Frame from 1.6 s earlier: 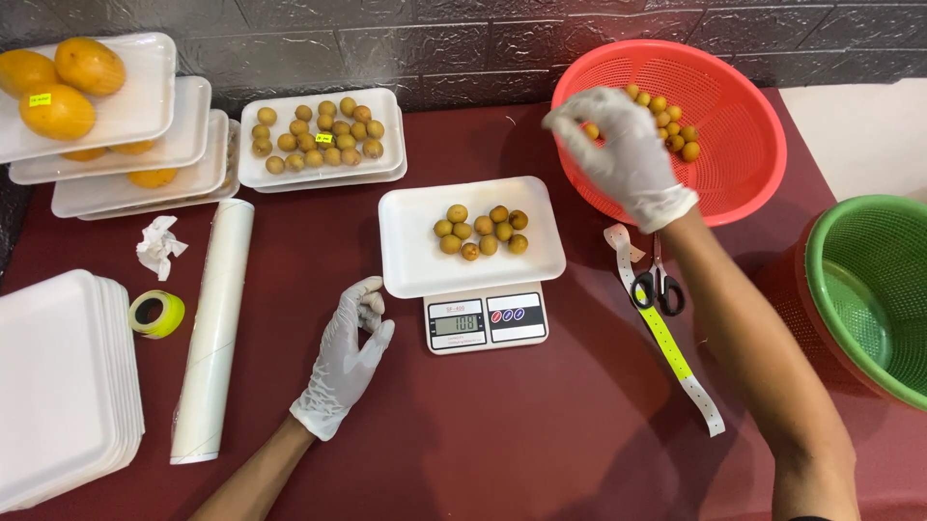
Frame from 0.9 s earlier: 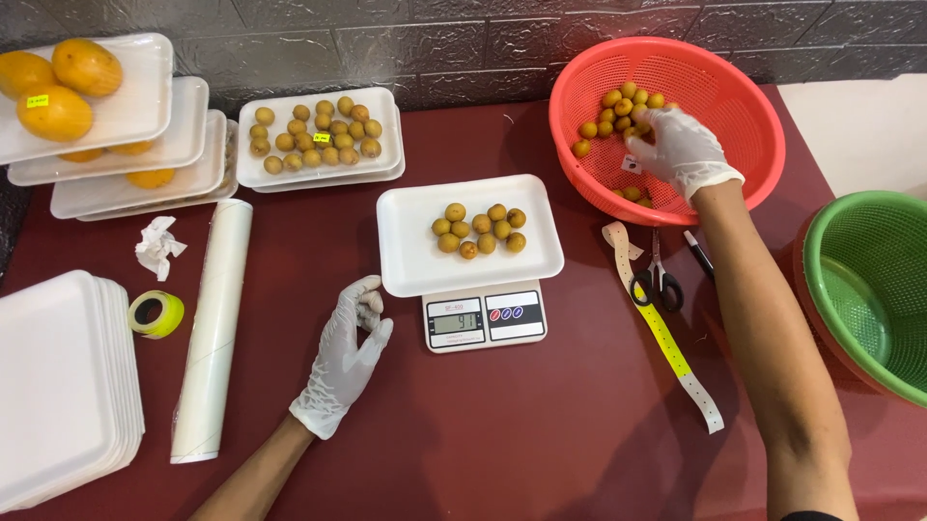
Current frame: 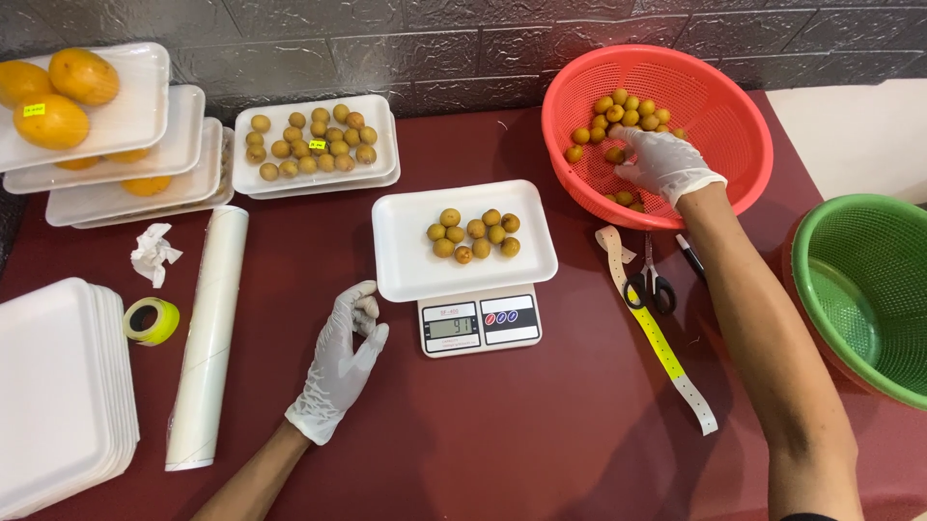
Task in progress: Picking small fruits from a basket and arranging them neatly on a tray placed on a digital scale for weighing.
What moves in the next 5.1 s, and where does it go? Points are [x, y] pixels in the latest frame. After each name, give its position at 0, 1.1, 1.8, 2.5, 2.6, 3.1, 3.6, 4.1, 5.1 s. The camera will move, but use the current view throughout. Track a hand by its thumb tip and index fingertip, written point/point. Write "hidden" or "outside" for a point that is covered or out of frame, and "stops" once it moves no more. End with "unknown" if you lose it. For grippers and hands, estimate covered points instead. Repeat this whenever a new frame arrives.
small yellow-brown fruit: [614, 155] [509, 188] [471, 212] stops
right hand: [619, 171]/[613, 137] [509, 203]/[510, 175] [477, 195]/[469, 188] [458, 246]/[435, 218] [454, 242]/[433, 221] [467, 217]/[440, 184] [632, 72]/[605, 56] [584, 126]/[567, 109] [471, 265]/[444, 202]

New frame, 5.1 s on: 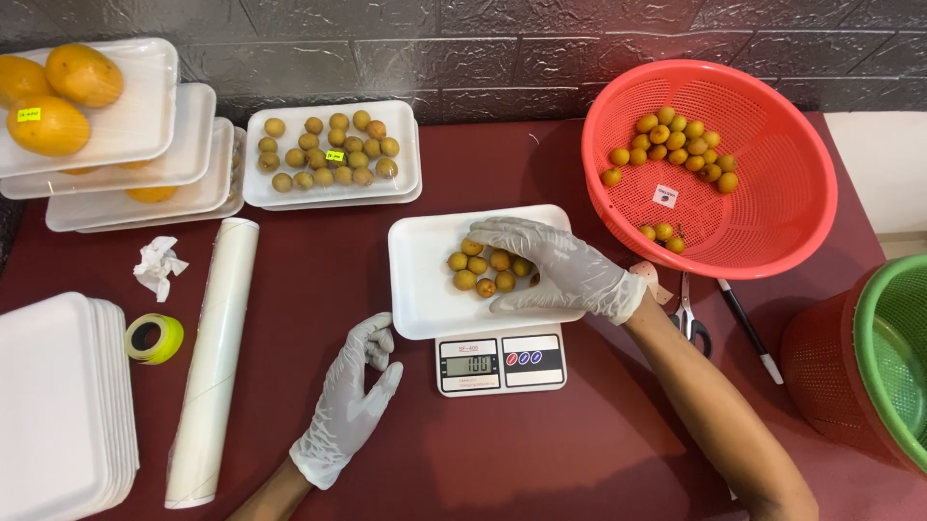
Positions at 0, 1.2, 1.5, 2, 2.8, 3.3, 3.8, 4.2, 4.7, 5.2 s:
small yellow-brown fruit: [611, 177] [611, 177] [611, 177] [617, 179] [452, 234] [444, 250] stops
small yellow-brown fruit: hidden hidden hidden hidden hidden [727, 231] [727, 231] [709, 237] [569, 239] [444, 287]
left hand: [396, 367]/[392, 321] [399, 367]/[367, 294] [399, 367]/[369, 293] [400, 367]/[376, 297] [399, 367]/[381, 301] stops
right hand: [495, 309]/[468, 237] [569, 199]/[563, 150] [630, 157]/[626, 145] [621, 197]/[614, 191] [453, 253]/[455, 226] [536, 153]/[525, 145] [692, 209]/[706, 190] [697, 232]/[693, 220] [557, 219]/[541, 199] [447, 286]/[447, 265]

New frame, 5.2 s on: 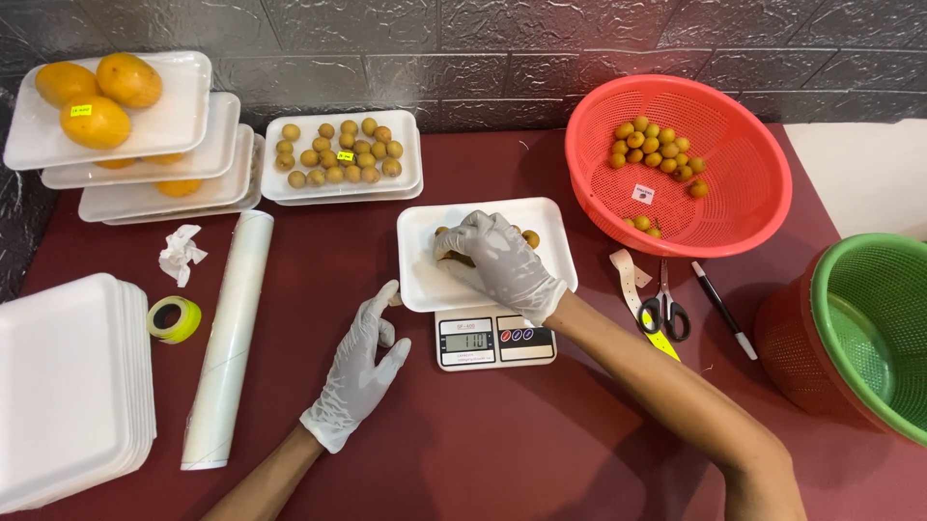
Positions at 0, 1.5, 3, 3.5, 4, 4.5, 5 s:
small yellow-brown fruit: hidden [619, 175] [472, 278] stops
right hand: [447, 269]/[447, 250] [614, 183]/[613, 168] [677, 168]/[677, 152] [674, 204]/[679, 183] [676, 210]/[692, 182] [668, 209]/[681, 210] [668, 223]/[690, 223]

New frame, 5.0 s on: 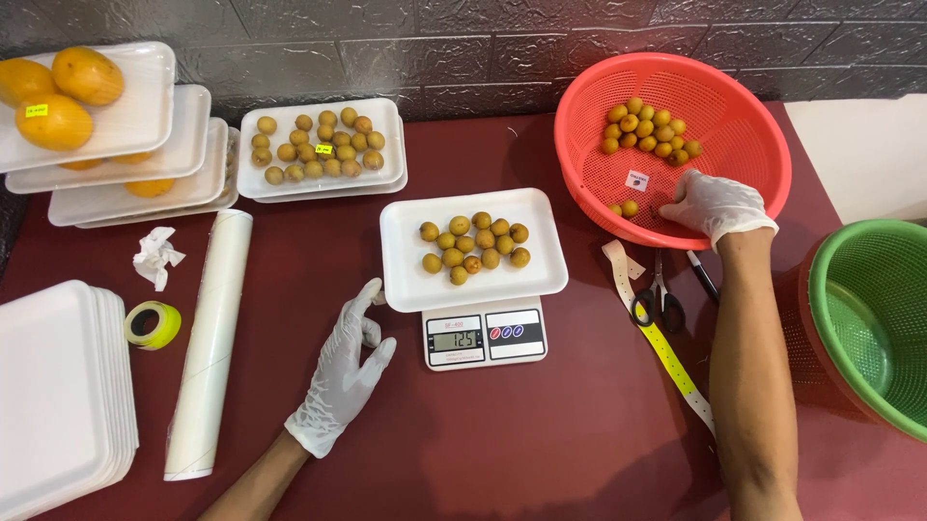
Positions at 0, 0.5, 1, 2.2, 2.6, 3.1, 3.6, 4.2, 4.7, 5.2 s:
small yellow-brown fruit: hidden hidden hidden hidden [633, 208] [633, 208] [633, 208] [629, 205] [633, 162] [504, 273]
right hand: [662, 210]/[685, 210] [660, 210]/[663, 208] [656, 225]/[662, 224] [526, 195]/[518, 187] [617, 230]/[602, 224] [649, 382]/[641, 415] [738, 458]/[702, 440] [627, 214]/[603, 206] [630, 179]/[625, 160] [497, 286]/[502, 274]

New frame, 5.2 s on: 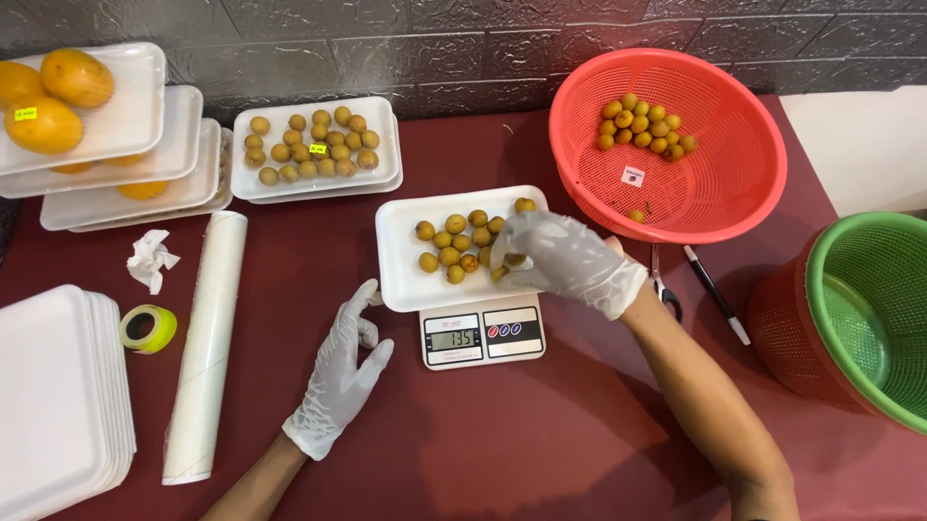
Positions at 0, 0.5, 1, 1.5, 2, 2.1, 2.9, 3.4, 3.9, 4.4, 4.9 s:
white foam tray: [469, 247] [469, 247] [469, 247] [469, 247] [469, 247] [469, 247] [469, 247] [471, 248] [474, 296] [480, 388] [484, 441]
small yellow-brown fruit: [478, 219] [478, 219] [478, 219] [478, 219] [478, 219] [478, 219] [478, 219] [478, 218] [485, 260] [489, 352] [494, 402]
small yellow-brown fruit: [424, 230] [424, 230] [424, 230] [424, 230] [424, 230] [424, 230] [424, 230] [425, 230] [429, 272] [427, 360] [453, 392]
small yellow-brown fruit: [429, 262] [429, 262] [429, 262] [429, 262] [429, 262] [429, 262] [429, 262] [429, 263] [429, 309] [417, 403] [421, 501]
small yellow-brown fruit: [455, 274] [455, 274] [455, 274] [455, 274] [455, 274] [455, 274] [455, 274] [455, 273] [459, 325] [430, 420] [451, 482]
small yellow-brown fruit: [524, 207] [524, 207] [524, 207] [524, 207] [524, 207] [524, 207] [524, 207] [526, 208] [528, 258] [542, 356] [553, 414]
small yellow-brown fruit: [500, 271] [503, 271] [503, 271] [503, 271] [503, 271] [503, 271] [503, 271] [504, 272] [514, 323] [520, 419] [523, 477]
small yellow-brown fruit: [636, 216] [636, 216] [621, 201] [631, 169] [481, 270] [479, 275] [480, 276] [479, 277] [488, 330] [489, 426] [493, 483]
left hand: [389, 343]/[370, 284] [386, 342]/[368, 284] [387, 343]/[369, 284] [388, 343]/[370, 283] [387, 345]/[369, 285] [386, 343]/[369, 285] [380, 332]/[368, 276] [379, 330]/[376, 280] [365, 326]/[371, 288] [386, 359]/[377, 384] [395, 390]/[390, 439]
right hand: [492, 283]/[498, 272] [630, 184]/[630, 176] [623, 199]/[610, 224] [622, 183]/[621, 173] [478, 286]/[476, 273] [482, 285]/[476, 275] [541, 239]/[547, 220] [545, 247]/[546, 232] [557, 298]/[550, 273] [572, 397]/[550, 378] [582, 426]/[586, 417]

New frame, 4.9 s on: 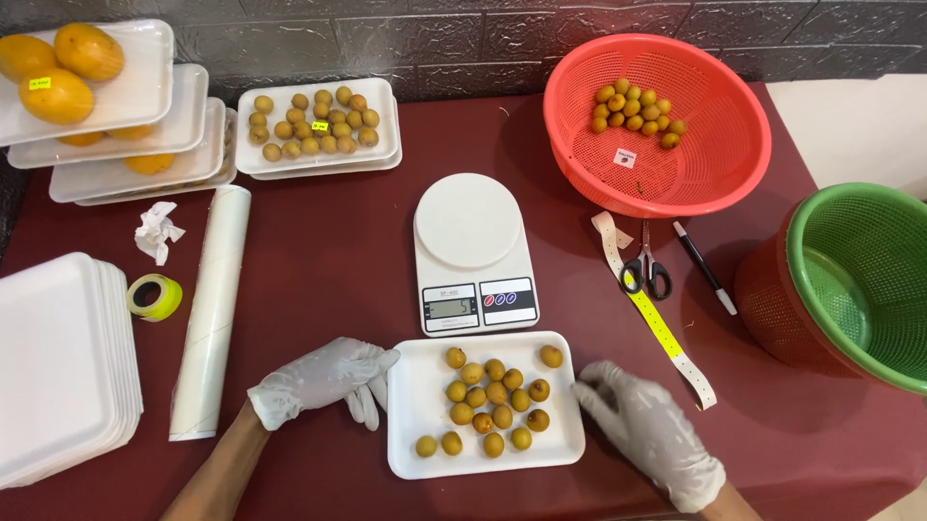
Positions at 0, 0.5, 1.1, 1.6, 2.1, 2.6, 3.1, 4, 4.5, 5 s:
white foam tray: [484, 404] [484, 403] [484, 403] [484, 403] [484, 403] [484, 403] [460, 358] [432, 295] stops
white digital scale: [475, 255] [475, 255] [475, 255] [471, 254] [467, 219] [467, 143] stops
small yellow-brown fruit: [494, 369] [495, 368] [495, 368] [495, 368] [495, 368] [495, 368] [473, 329] [441, 267] hidden hidden
small yellow-brown fruit: [455, 357] [455, 356] [455, 356] [455, 356] [455, 356] [455, 356] [444, 322] [399, 273] stops
small yellow-brown fruit: [426, 446] [422, 388] [422, 388] [422, 388] [422, 388] [422, 388] [399, 355] hidden hidden hidden
small yellow-brown fruit: [452, 443] [444, 446] [444, 446] [444, 446] [444, 446] [444, 446] [428, 398] [375, 328] stops
small yellow-brown fruit: [550, 356] [528, 364] [528, 364] [528, 364] [528, 364] [528, 364] [508, 342] hidden hidden hidden
small yellow-brown fruit: [521, 439] [519, 436] [519, 436] [519, 436] [519, 436] [519, 436] [494, 392] hidden hidden hidden
small yellow-brown fruit: [492, 444] [492, 443] [492, 443] [492, 443] [492, 443] [492, 443] [472, 399] [448, 326] hidden hidden
left hand: [399, 354]/[393, 401] [395, 348]/[391, 390] [396, 344]/[390, 389] [398, 348]/[391, 390] [395, 349]/[383, 391] [397, 360]/[367, 380] [371, 325]/[382, 332] [408, 340]/[398, 259] [423, 333]/[418, 263] [390, 358]/[390, 271]
right hand: [578, 391]/[582, 384] [503, 352]/[490, 305] [499, 331]/[493, 304] [500, 328]/[491, 298] [482, 292]/[479, 252] [476, 205]/[481, 173] [506, 252]/[491, 227] [458, 341]/[439, 255] [439, 346]/[414, 261] [445, 340]/[424, 268]

